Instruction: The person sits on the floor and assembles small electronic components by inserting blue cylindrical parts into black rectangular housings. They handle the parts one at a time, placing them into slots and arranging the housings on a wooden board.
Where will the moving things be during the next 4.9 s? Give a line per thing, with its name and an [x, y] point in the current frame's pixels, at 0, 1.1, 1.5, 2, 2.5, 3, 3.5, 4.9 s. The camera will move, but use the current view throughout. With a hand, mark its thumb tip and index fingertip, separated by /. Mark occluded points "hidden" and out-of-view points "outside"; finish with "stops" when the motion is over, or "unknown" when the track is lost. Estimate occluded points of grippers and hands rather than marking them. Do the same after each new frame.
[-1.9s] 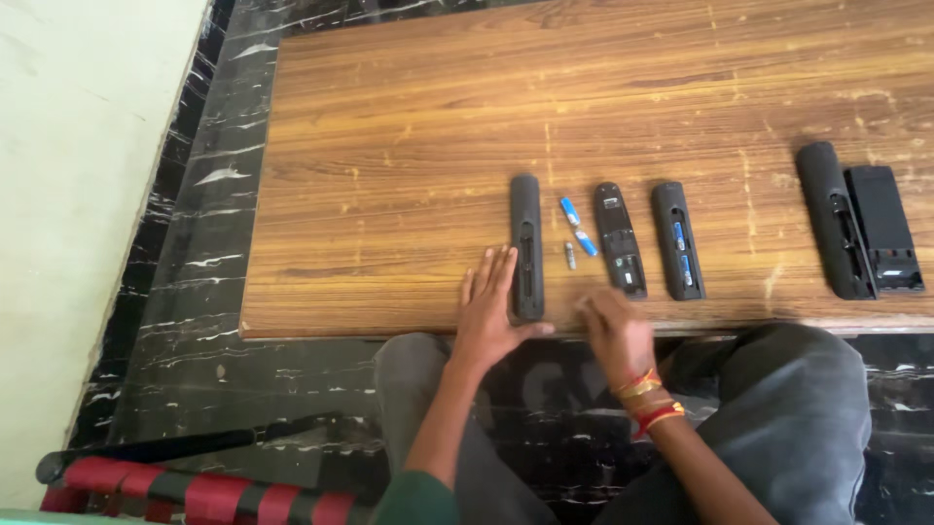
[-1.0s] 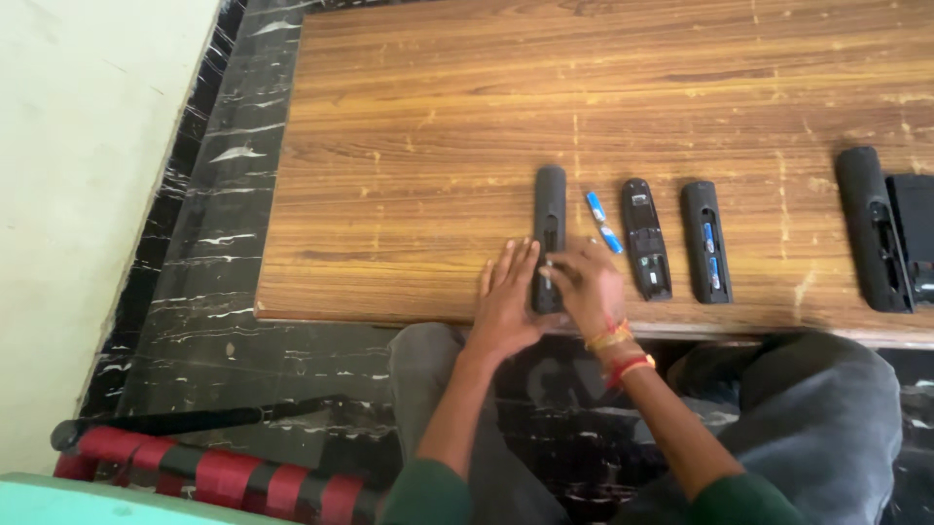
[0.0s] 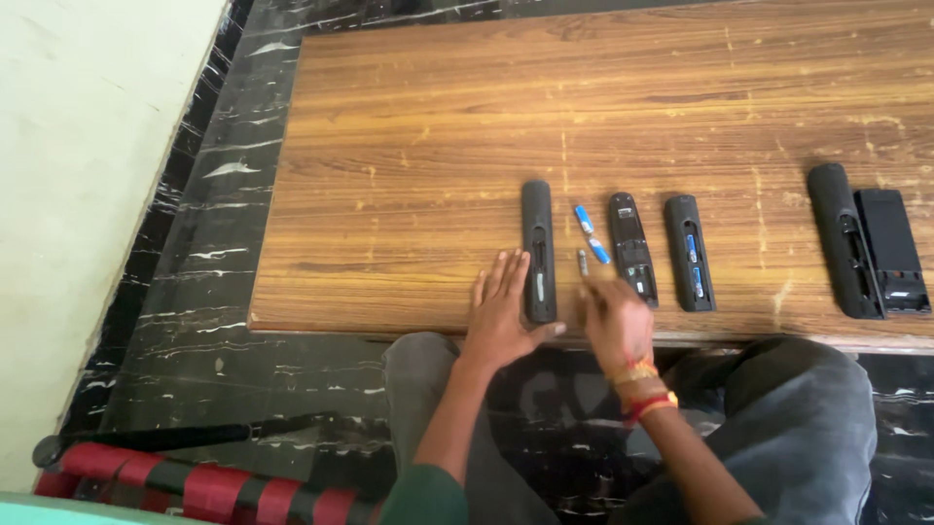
silver battery: [582, 262] [599, 308] [594, 312] [599, 293] [595, 314] [598, 314] [594, 315] [581, 315]
right hand: [586, 291]/[587, 282] [597, 310]/[607, 303] [596, 312]/[606, 307] [602, 307]/[602, 289] [594, 316]/[595, 308] [595, 315]/[598, 311] [595, 316]/[596, 311] [587, 309]/[582, 306]

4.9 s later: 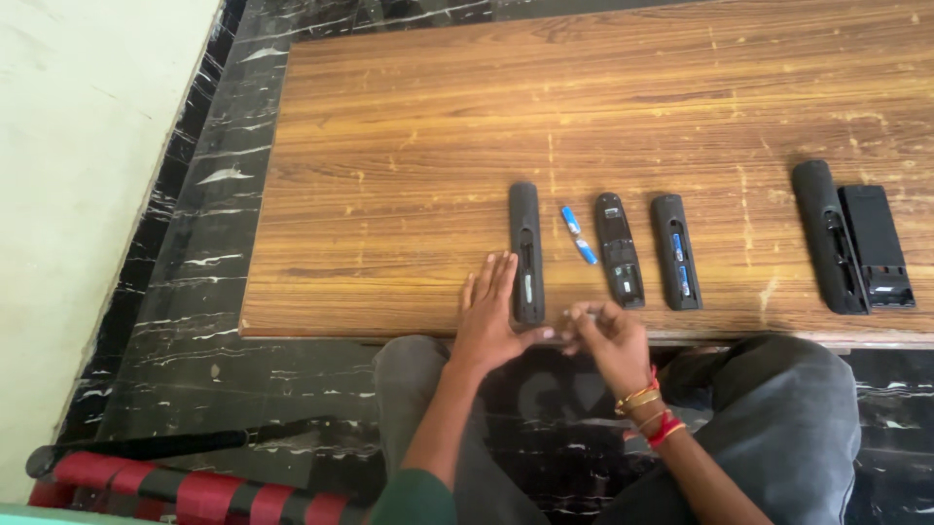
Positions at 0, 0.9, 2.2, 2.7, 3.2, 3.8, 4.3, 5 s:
silver battery: [571, 319] [525, 239] [528, 253] stops
right hand: [575, 312]/[571, 310] [520, 240]/[527, 229] [541, 285]/[520, 252] [646, 311]/[647, 296] [659, 308]/[658, 295] [656, 309]/[657, 291] [673, 301]/[676, 288] [713, 293]/[717, 280]

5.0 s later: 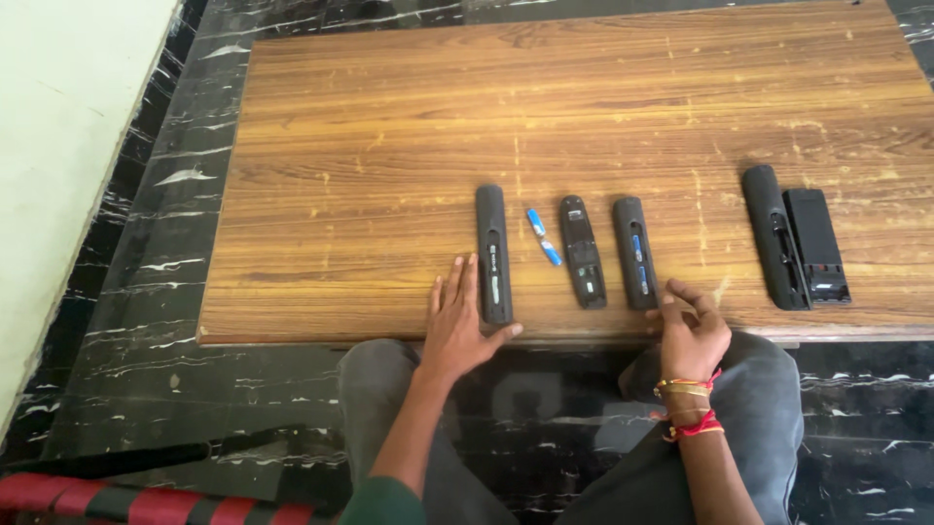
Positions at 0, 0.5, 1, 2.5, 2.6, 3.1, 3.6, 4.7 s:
blue and silver battery: [550, 252] [550, 252] [550, 252] [562, 346] [574, 347] [618, 303] [585, 290] [578, 279]
right hand: [665, 296]/[668, 283] [670, 293]/[675, 285] [588, 314]/[597, 309] [571, 353]/[576, 339] [583, 354]/[578, 341] [622, 321]/[627, 300] [582, 303]/[594, 287] [577, 302]/[576, 289]

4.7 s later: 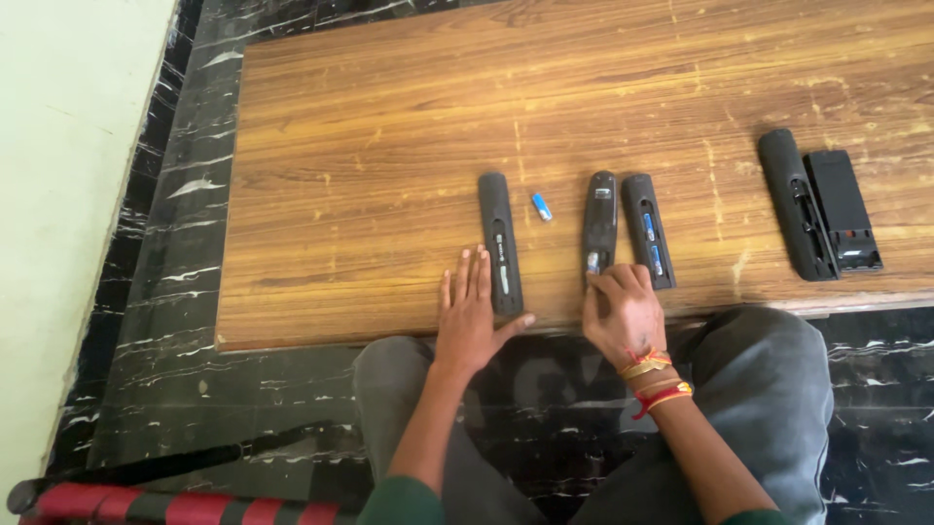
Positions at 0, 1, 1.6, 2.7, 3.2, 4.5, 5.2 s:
blue and silver battery: [541, 207] [533, 238] hidden hidden hidden hidden hidden
right hand: [593, 292]/[591, 279] [550, 252]/[531, 229] [562, 301]/[561, 284] [574, 305]/[552, 279] [586, 308]/[561, 280] [574, 308]/[549, 289] [581, 306]/[557, 282]

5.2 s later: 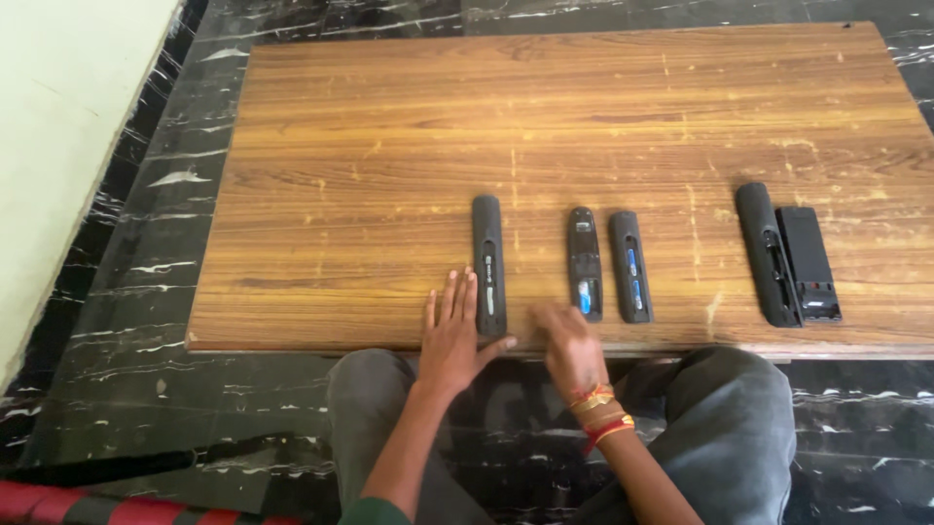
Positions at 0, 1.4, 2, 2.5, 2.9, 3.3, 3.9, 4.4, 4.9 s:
blue and silver battery: hidden [536, 326] [549, 328] [628, 291] [593, 289] stops
right hand: [562, 333]/[541, 307] [540, 336]/[535, 325] [547, 335]/[550, 320] [625, 292]/[637, 271] [589, 289]/[598, 270] [575, 324]/[597, 273] [579, 315]/[619, 269] [574, 288]/[603, 286] [577, 287]/[602, 282]

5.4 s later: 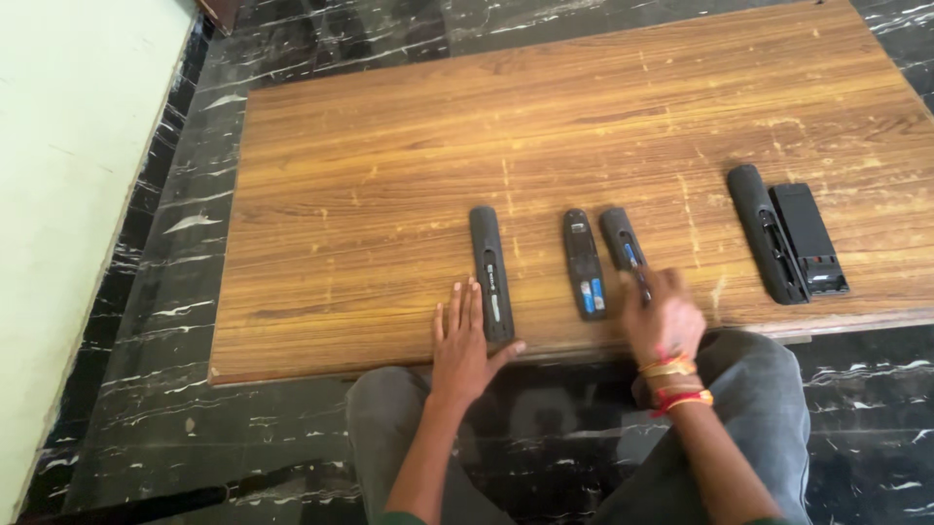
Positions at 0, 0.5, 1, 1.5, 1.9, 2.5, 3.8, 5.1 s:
short dark gray remote: [628, 258] [627, 259] [629, 262] [632, 261] [632, 261] [630, 261] [536, 280] [536, 280]
right hand: [624, 279]/[638, 278] [627, 251]/[647, 254] [648, 271]/[661, 270] [651, 275]/[662, 276] [637, 253]/[650, 254] [635, 317]/[643, 298] [529, 323]/[541, 290] [577, 317]/[605, 276]

